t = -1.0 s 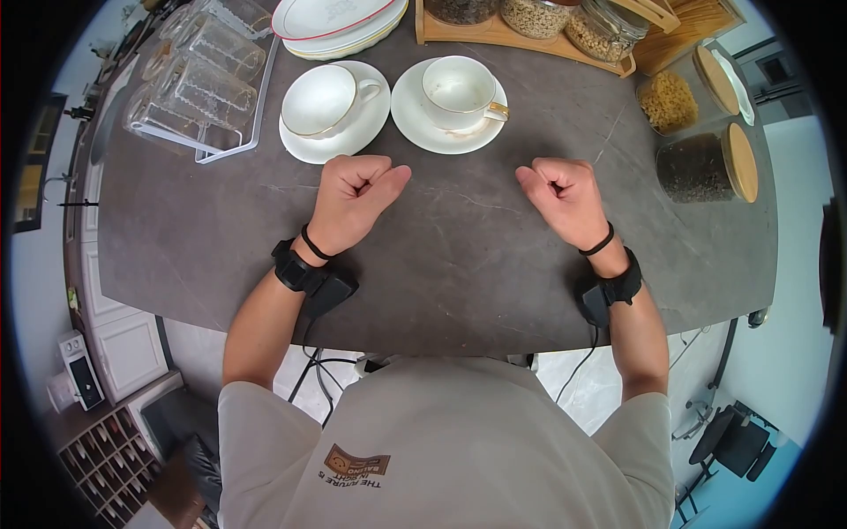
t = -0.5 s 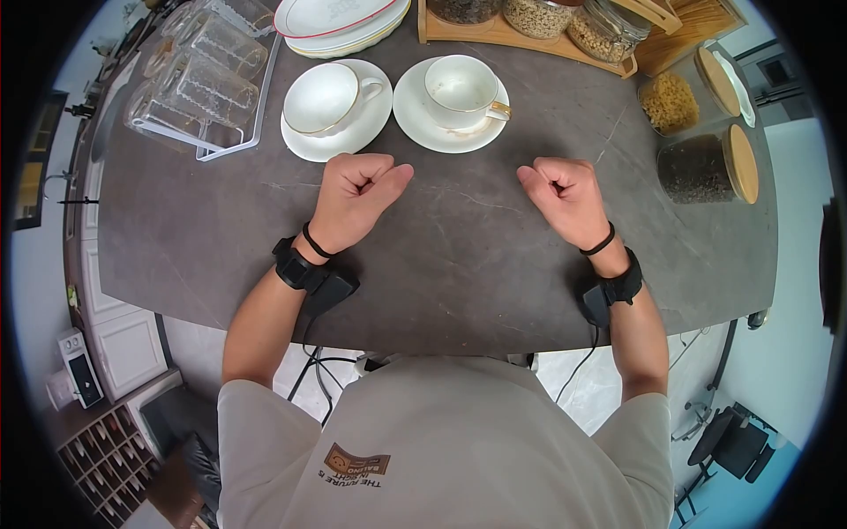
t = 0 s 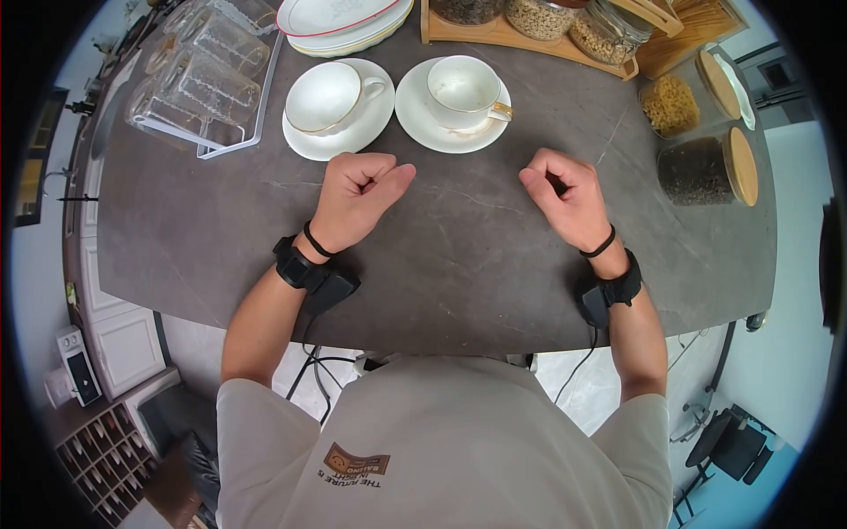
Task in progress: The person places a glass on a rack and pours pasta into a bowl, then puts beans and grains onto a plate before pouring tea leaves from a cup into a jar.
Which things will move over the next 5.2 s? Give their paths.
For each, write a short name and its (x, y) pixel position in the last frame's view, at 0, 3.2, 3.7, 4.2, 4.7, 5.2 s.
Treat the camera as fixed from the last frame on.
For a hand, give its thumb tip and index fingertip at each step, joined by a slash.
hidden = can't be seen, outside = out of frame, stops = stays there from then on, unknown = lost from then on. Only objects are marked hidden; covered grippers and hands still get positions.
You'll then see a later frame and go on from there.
right hand: (523, 173)/(540, 186) (517, 172)/(510, 167) (516, 172)/(510, 168) (517, 172)/(510, 169) (507, 178)/(497, 163) (646, 116)/(642, 93)

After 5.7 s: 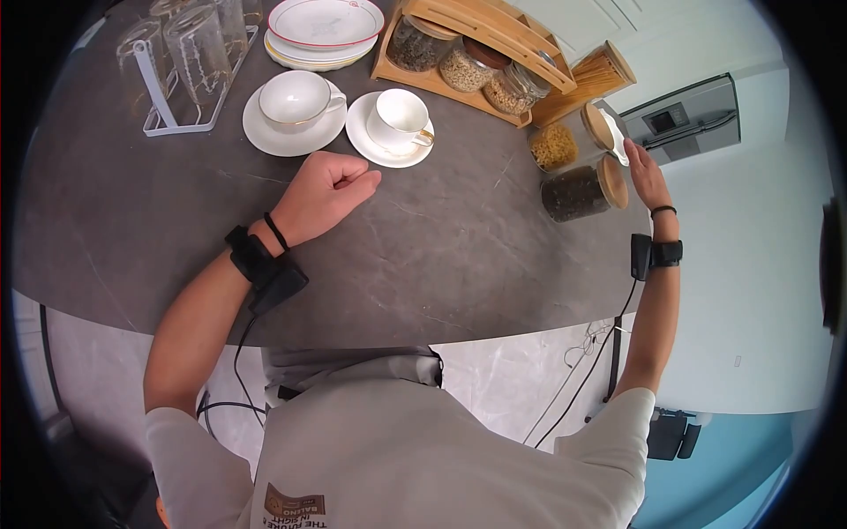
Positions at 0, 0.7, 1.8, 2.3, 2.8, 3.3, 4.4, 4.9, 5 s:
glass jar of tea leaves: (577, 192) (577, 192) (544, 205) (386, 235) (393, 235) stops
round wooden lid: (614, 183) (614, 183) (584, 182) (411, 223) (413, 221) (408, 227) (411, 229) stops
left hand: (377, 177)/(335, 191) (371, 172)/(326, 185) (381, 189)/(334, 197) (397, 291)/(424, 168) (396, 286)/(425, 175) (398, 284)/(425, 168) stops
right hand: (627, 143)/(626, 143) (585, 112)/(599, 106) (565, 192)/(583, 149) (408, 270)/(381, 182) (422, 269)/(382, 187) (416, 280)/(379, 193) (409, 262)/(388, 171) stops

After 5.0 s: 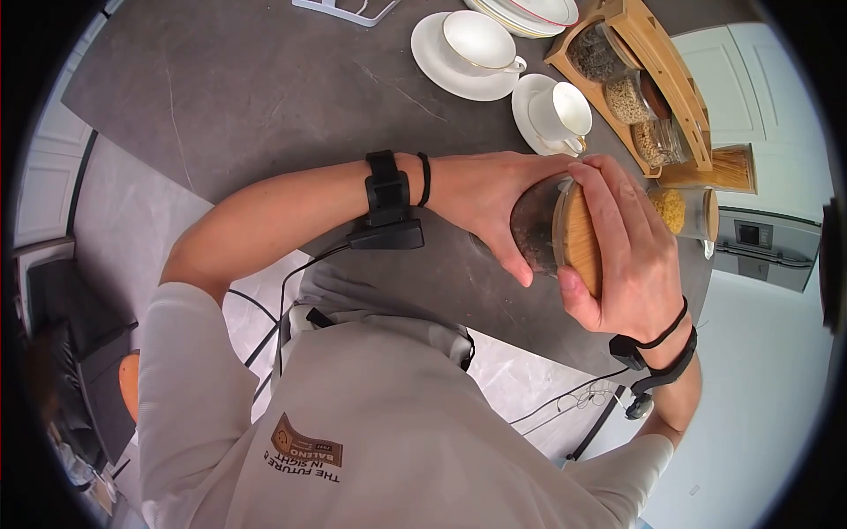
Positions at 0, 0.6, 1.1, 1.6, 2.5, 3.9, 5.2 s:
glass jar of tea leaves: (540, 227) (558, 233) (563, 230) (565, 232) (550, 229) (560, 225) (566, 228)
round wooden lid: (582, 241) (650, 251) (621, 201) (596, 219) stops
pinch of tea leaves: hidden hidden hidden hidden hidden (591, 220) (593, 99)
right hand: (561, 262)/(583, 167) (642, 274)/(613, 162) (646, 183)/(609, 175) (615, 217)/(616, 200) (570, 268)/(564, 210) (583, 240)/(578, 207) (591, 107)/(587, 92)

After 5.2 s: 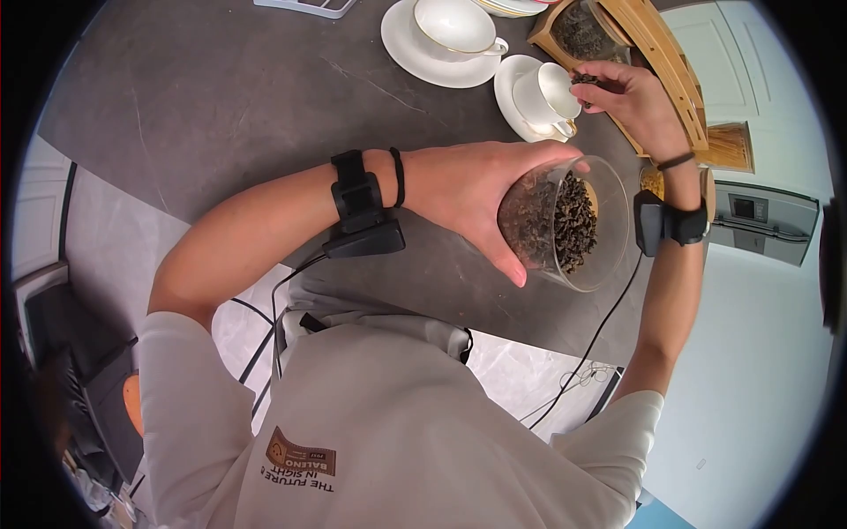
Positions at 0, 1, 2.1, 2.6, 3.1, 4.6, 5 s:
glass jar of tea leaves: (559, 222) (559, 220) (537, 218) (554, 218) (554, 219) (563, 222) (562, 221)
pinch of tea leaves: (584, 82) (549, 96) stops
pinch of tea leaves: hidden hidden hidden (580, 213) (589, 207) (443, 35) (443, 35)
left hand: (504, 271)/(581, 151) (505, 275)/(588, 152) (509, 277)/(584, 173) (512, 278)/(587, 166) (514, 277)/(588, 168) (510, 276)/(587, 157) (508, 278)/(588, 158)
right hand: (580, 89)/(575, 72) (584, 93)/(574, 66) (567, 262)/(559, 218) (588, 236)/(580, 210) (592, 234)/(586, 211) (483, 14)/outside (572, 33)/(555, 11)

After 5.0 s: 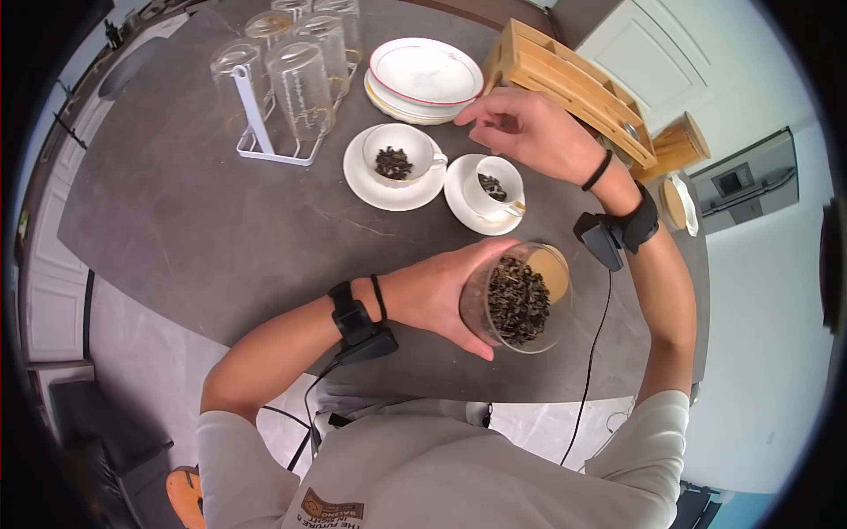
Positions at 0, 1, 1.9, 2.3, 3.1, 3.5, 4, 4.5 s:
round wooden lid: (548, 275) (548, 275) (607, 250) (551, 291) (545, 329) (535, 334) (524, 339) (514, 344)
left hand: (480, 355)/(522, 240) (484, 359)/(523, 245) (484, 357)/(521, 246) (485, 358)/(521, 244) (478, 359)/(519, 274) (469, 358)/(497, 298) (474, 360)/(504, 297) (470, 361)/(497, 301)
right hand: (482, 135)/(465, 120) (535, 189)/(531, 174) (644, 254)/(600, 209) (542, 346)/(593, 270) (502, 305)/(500, 263) (464, 302)/(475, 298) (470, 297)/(483, 298) (478, 293)/(471, 282)

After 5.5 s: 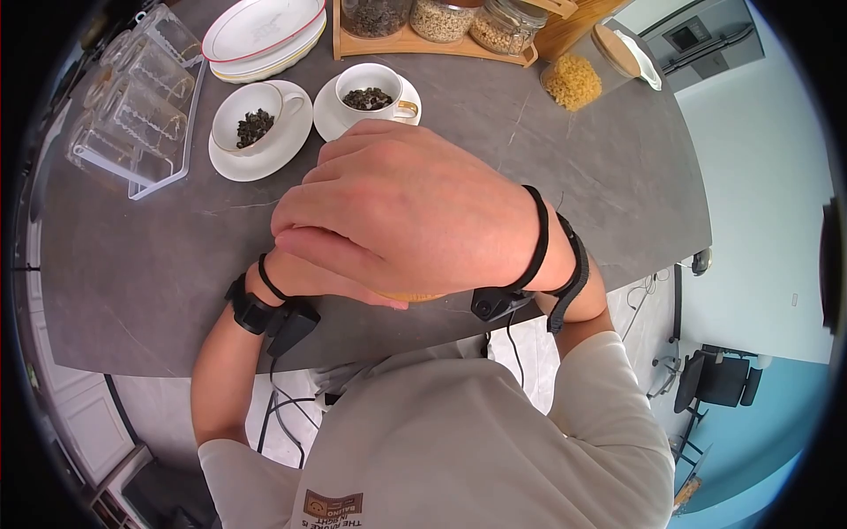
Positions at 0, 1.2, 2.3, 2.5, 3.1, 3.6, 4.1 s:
glass jar of tea leaves: hidden (491, 200) (606, 137) stops
round wooden lid: (413, 294) (536, 187) (643, 116) (645, 116) stops
left hand: (397, 309)/(406, 239) (396, 277)/(397, 166) (393, 254)/(401, 211) (388, 238)/(373, 230) (327, 168)/(296, 202) stops
right hand: (322, 245)/(341, 232) (519, 217)/(523, 122) (628, 109)/(653, 80) (591, 110)/(611, 80) (485, 116)/(519, 141) (480, 121)/(515, 143) (478, 124)/(514, 143)

